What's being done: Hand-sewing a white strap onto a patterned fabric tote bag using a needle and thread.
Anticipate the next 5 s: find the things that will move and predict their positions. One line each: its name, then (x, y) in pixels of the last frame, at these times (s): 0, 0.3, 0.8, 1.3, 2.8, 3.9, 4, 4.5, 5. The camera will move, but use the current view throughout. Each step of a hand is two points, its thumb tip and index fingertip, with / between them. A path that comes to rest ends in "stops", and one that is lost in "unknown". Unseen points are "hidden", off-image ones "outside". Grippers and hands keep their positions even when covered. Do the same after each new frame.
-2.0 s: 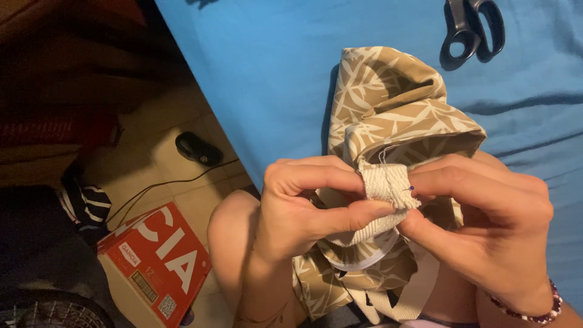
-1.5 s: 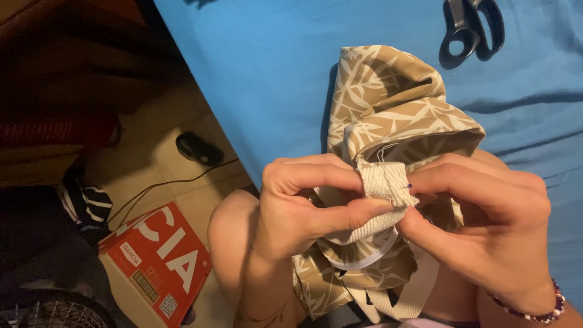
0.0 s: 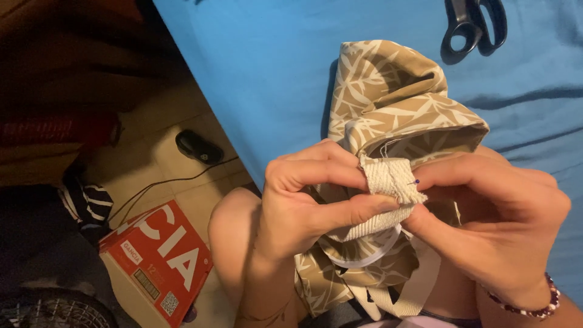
tan leaf-patterned tote bag: (387, 159) (386, 165) (383, 200) (376, 220) (380, 215) (366, 208) (365, 209) stops
white woven strap: (390, 185) (386, 178) (383, 170) (371, 166) (350, 160) (359, 161) stops
sewing needle with white thread: hidden hidden hidden hidden (500, 85) (377, 167) (376, 169) stops
left hand: (389, 205)/(380, 185) (383, 197)/(372, 179) (381, 180)/(374, 179) (367, 179)/(357, 176) (349, 172)/(349, 160) (359, 178)/(350, 166) (358, 177)/(346, 168) (356, 177)/(352, 169) (355, 178)/(357, 165)
right hand: (394, 197)/(412, 184) (411, 202)/(439, 176) (570, 208)/(543, 174) unknown

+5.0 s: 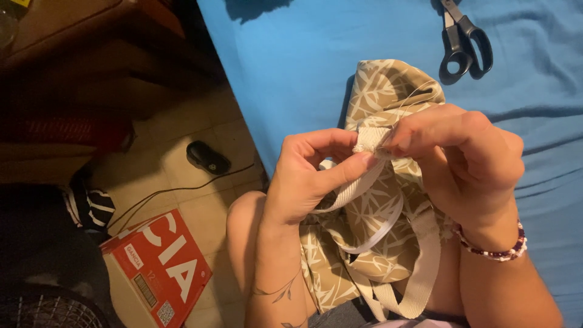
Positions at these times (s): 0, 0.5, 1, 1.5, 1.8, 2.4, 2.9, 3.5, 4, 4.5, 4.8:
tan leaf-patterned tote bag: (377, 190) (379, 189) (378, 189) (376, 190) (375, 190) (375, 193) (388, 195) (388, 191) (384, 194) (382, 188) (376, 190)
white woven strap: (371, 146) (371, 146) (372, 147) (371, 146) (361, 145) (346, 159) (365, 164) (364, 158) (340, 145) (355, 151) (357, 153)
sewing needle with white thread: (384, 148) (387, 149) (387, 150) (386, 148) (374, 140) (360, 138) (369, 135) (373, 137) (373, 150) (373, 164) (373, 173)
left hand: (369, 159)/(371, 150) (370, 158)/(374, 144) (371, 162)/(367, 145) (371, 159)/(371, 149) (369, 173)/(362, 135) (344, 145)/(348, 144) (361, 154)/(366, 155) (354, 145)/(362, 156) (348, 140)/(360, 143) (347, 140)/(352, 145) (349, 143)/(351, 156)
right hand: (415, 127)/(414, 144) (417, 129)/(417, 149) (417, 133)/(415, 148) (411, 133)/(405, 151) (399, 129)/(400, 141) (376, 118)/(373, 131) (374, 132)/(366, 124) (376, 130)/(383, 130) (361, 166)/(362, 142) (398, 152)/(409, 148) (376, 181)/(384, 175)

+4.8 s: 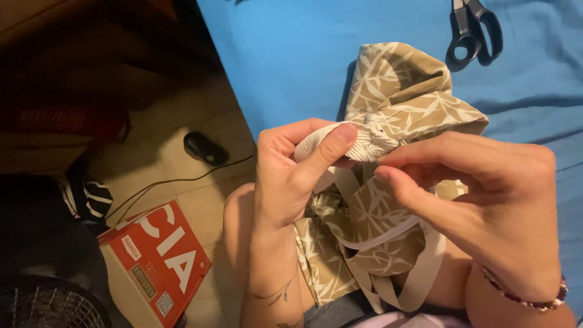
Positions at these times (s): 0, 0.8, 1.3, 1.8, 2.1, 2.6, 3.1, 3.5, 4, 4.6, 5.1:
tan leaf-patterned tote bag: (378, 182) (376, 182) (378, 182) (377, 183) (378, 182) (377, 183) (385, 181) (388, 179) (403, 143) stops
white woven strap: (359, 143) (360, 144) (362, 144) (361, 146) (345, 148) (362, 154) (368, 153) (395, 154) (404, 169) (400, 171) (399, 173)
left hand: (350, 132)/(352, 147) (351, 133)/(355, 145) (351, 133)/(355, 145) (353, 135)/(356, 144) (368, 158)/(365, 141) (330, 146)/(358, 142) (359, 137)/(369, 139) (387, 171)/(384, 161) (392, 186)/(386, 180) (391, 188)/(382, 183) (386, 188)/(382, 182)
right hand: (379, 173)/(387, 166) (381, 175)/(381, 163) (384, 173)/(383, 165) (382, 172)/(383, 158) (382, 170)/(384, 158) (379, 150)/(382, 152) (381, 148)/(390, 141) (418, 173)/(434, 168) (420, 185)/(449, 192) (411, 191)/(449, 195) (410, 194)/(449, 197)

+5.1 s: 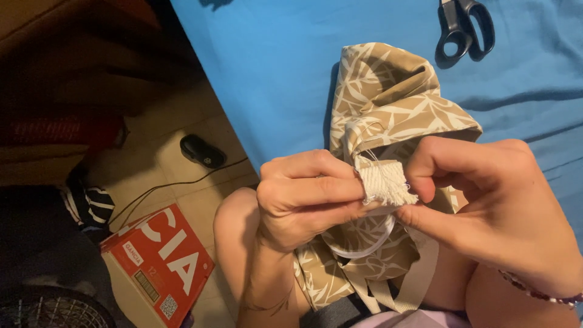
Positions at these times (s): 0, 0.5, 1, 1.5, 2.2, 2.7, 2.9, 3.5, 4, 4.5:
tan leaf-patterned tote bag: (387, 153) (387, 153) (384, 152) (383, 186) (387, 181) (379, 187) (378, 188) (388, 194) (389, 195) (394, 192)
white woven strap: (384, 184) (385, 183) (373, 176) (379, 166) (397, 185) (370, 165) (370, 162) (365, 158) (371, 153) (376, 150)
blue-headed pin: hidden hidden hidden hidden hidden (388, 164) (388, 164) (515, 50) hidden hidden
left hand: (370, 200)/(367, 194) (370, 197)/(367, 196) (363, 193)/(358, 186) (368, 183)/(365, 167) (376, 198)/(377, 185) (362, 178)/(358, 169) (359, 176)/(355, 171) (358, 168)/(349, 169) (368, 165)/(362, 166) (371, 164)/(365, 165)
right hand: (397, 204)/(436, 208) (402, 204)/(445, 207) (405, 192)/(426, 194) (527, 188)/(414, 159) (575, 248)/(524, 252) (419, 197)/(407, 199) (398, 170)/(402, 174) outside/(560, 8) outside outside

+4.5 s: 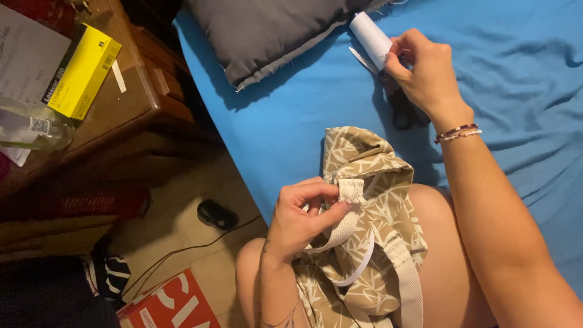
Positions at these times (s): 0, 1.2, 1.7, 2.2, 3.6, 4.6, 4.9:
tan leaf-patterned tote bag: (366, 223) (356, 237) (354, 232) (359, 235) (363, 230) stops
sewing needle with white thread: hidden hidden hidden hidden (396, 172) (422, 138) (439, 132)
left hand: (347, 204)/(343, 205) (336, 206)/(333, 194) (339, 206)/(336, 197) (349, 209)/(338, 205) (341, 202)/(343, 204) (337, 191)/(335, 196) (357, 206)/(331, 196)
right hand: (391, 55)/(395, 56) (368, 209)/(368, 219) (376, 247)/(377, 245) (354, 191)/(355, 191) (401, 161)/(400, 173) (418, 140)/(431, 145) (437, 134)/(452, 129)

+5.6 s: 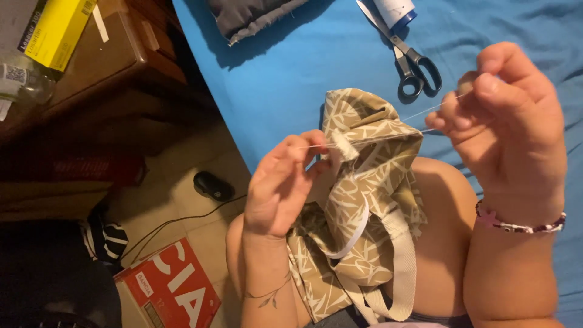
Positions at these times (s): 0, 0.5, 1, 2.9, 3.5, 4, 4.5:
tan leaf-patterned tote bag: (366, 200) (348, 210) (300, 231) (351, 200) (338, 203) (332, 207) (334, 209)
white woven strap: (339, 149) (280, 175) (232, 180) (280, 168) (284, 172) (284, 175) (294, 178)
sewing needle with white thread: (474, 87) (359, 146) hidden hidden (306, 151) (301, 165) (309, 166)
left hand: (299, 157)/(302, 166) (232, 175)/(227, 175) (169, 257)/(166, 258) (269, 156)/(278, 163) (292, 178)/(288, 170) (303, 183)/(300, 172) (322, 183)/(319, 171)
right hand: (480, 86)/(484, 76) (354, 159)/(358, 142) (284, 203)/(277, 166) unknown

